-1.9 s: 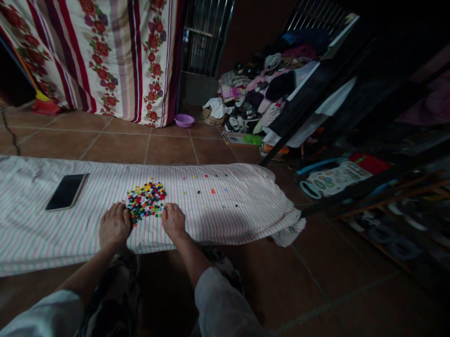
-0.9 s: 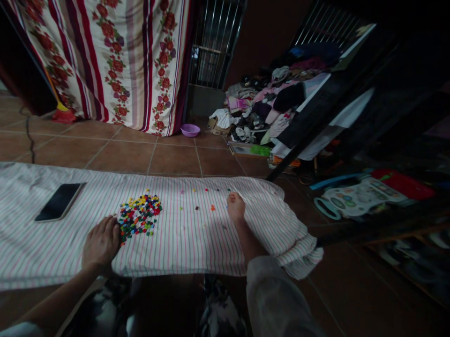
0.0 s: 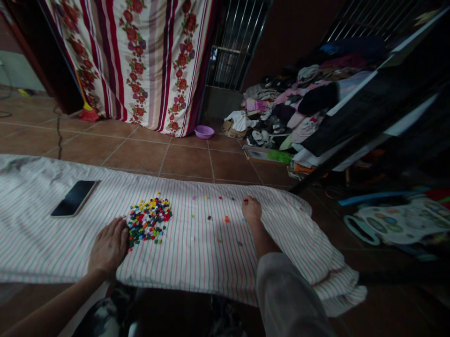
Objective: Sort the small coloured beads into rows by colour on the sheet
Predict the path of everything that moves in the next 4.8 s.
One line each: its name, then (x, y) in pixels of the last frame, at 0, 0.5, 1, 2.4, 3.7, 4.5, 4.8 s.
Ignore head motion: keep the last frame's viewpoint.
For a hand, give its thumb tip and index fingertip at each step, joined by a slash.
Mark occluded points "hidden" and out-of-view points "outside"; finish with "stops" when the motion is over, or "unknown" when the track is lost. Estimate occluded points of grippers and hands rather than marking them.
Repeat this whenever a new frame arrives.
red bead: hidden hidden hidden hidden (153, 238) (218, 203) (220, 198)
right hand: (246, 203)/(243, 200) (246, 203)/(243, 199) (249, 206)/(247, 200) (158, 247)/(152, 244) (157, 242)/(156, 239) (220, 205)/(218, 203) (224, 201)/(222, 200)

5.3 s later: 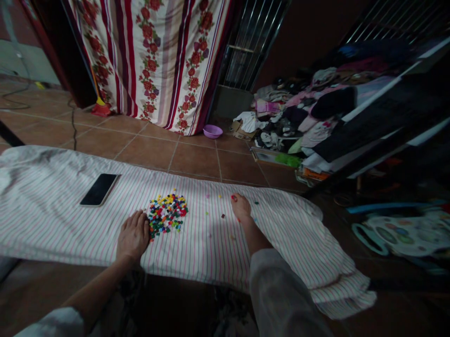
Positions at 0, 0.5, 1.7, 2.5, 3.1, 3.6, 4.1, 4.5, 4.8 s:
dark grey bead: hidden hidden hidden hidden (178, 212) (203, 206) (245, 200) stops
right hand: (234, 199)/(232, 197) (233, 200)/(232, 197) (182, 216)/(178, 216) (180, 214)/(177, 215) (180, 215)/(178, 215) (205, 210)/(201, 207) (246, 204)/(242, 199) stops

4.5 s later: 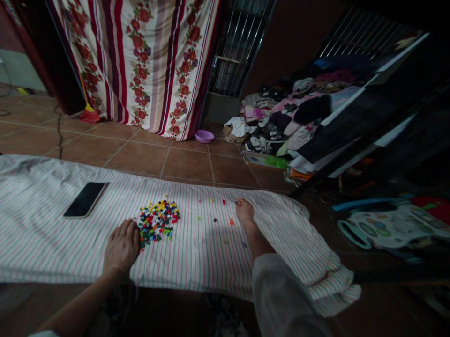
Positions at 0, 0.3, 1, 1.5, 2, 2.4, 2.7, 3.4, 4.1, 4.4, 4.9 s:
yellow bead: hidden hidden hidden hidden hidden hidden (158, 208) (198, 204) (212, 201) stops
right hand: (241, 206)/(236, 201) (239, 206)/(235, 202) (222, 206)/(219, 201) (171, 219)/(167, 219) (164, 212)/(162, 215) (161, 212)/(162, 213) (161, 211)/(161, 213) (196, 207)/(195, 206) (214, 204)/(212, 203) (214, 203)/(211, 199) (213, 203)/(210, 199)

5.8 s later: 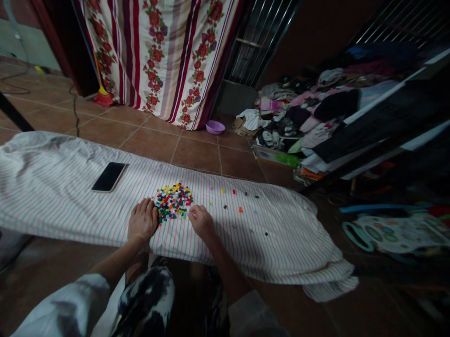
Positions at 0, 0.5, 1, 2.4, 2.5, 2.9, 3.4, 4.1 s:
lime green bead: hidden hidden (188, 216) (211, 204) stops
right hand: (192, 214)/(190, 213) (186, 219)/(184, 220) (191, 220)/(187, 216) (212, 207)/(209, 202) (212, 208)/(209, 202) (211, 207)/(209, 201) (193, 203)/(189, 200) (185, 200)/(180, 198)

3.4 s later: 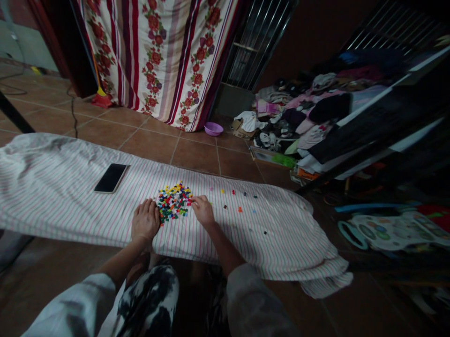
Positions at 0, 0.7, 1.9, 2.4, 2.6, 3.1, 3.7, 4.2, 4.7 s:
white bead: hidden (184, 199) (220, 220) (214, 221) (211, 224) (212, 223) hidden hidden hidden
right hand: (193, 203)/(190, 200) (186, 200)/(182, 199) (222, 222)/(217, 217) (216, 226)/(211, 219) (213, 225)/(210, 220) (211, 224)/(210, 218) (200, 222)/(195, 218) (178, 215)/(173, 210) (173, 211)/(172, 211)

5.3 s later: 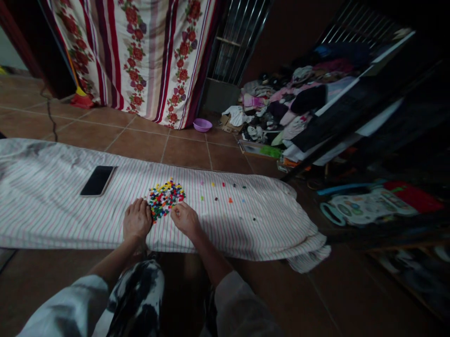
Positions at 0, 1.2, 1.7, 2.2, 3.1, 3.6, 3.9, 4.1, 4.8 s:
beige bead: (174, 208) (224, 217) stops
right hand: (174, 211)/(173, 214) (226, 218)/(224, 214) (224, 220)/(222, 214) (221, 215)/(219, 211) (173, 216)/(167, 213) (173, 210)/(169, 208) (169, 201)/(166, 199) stops

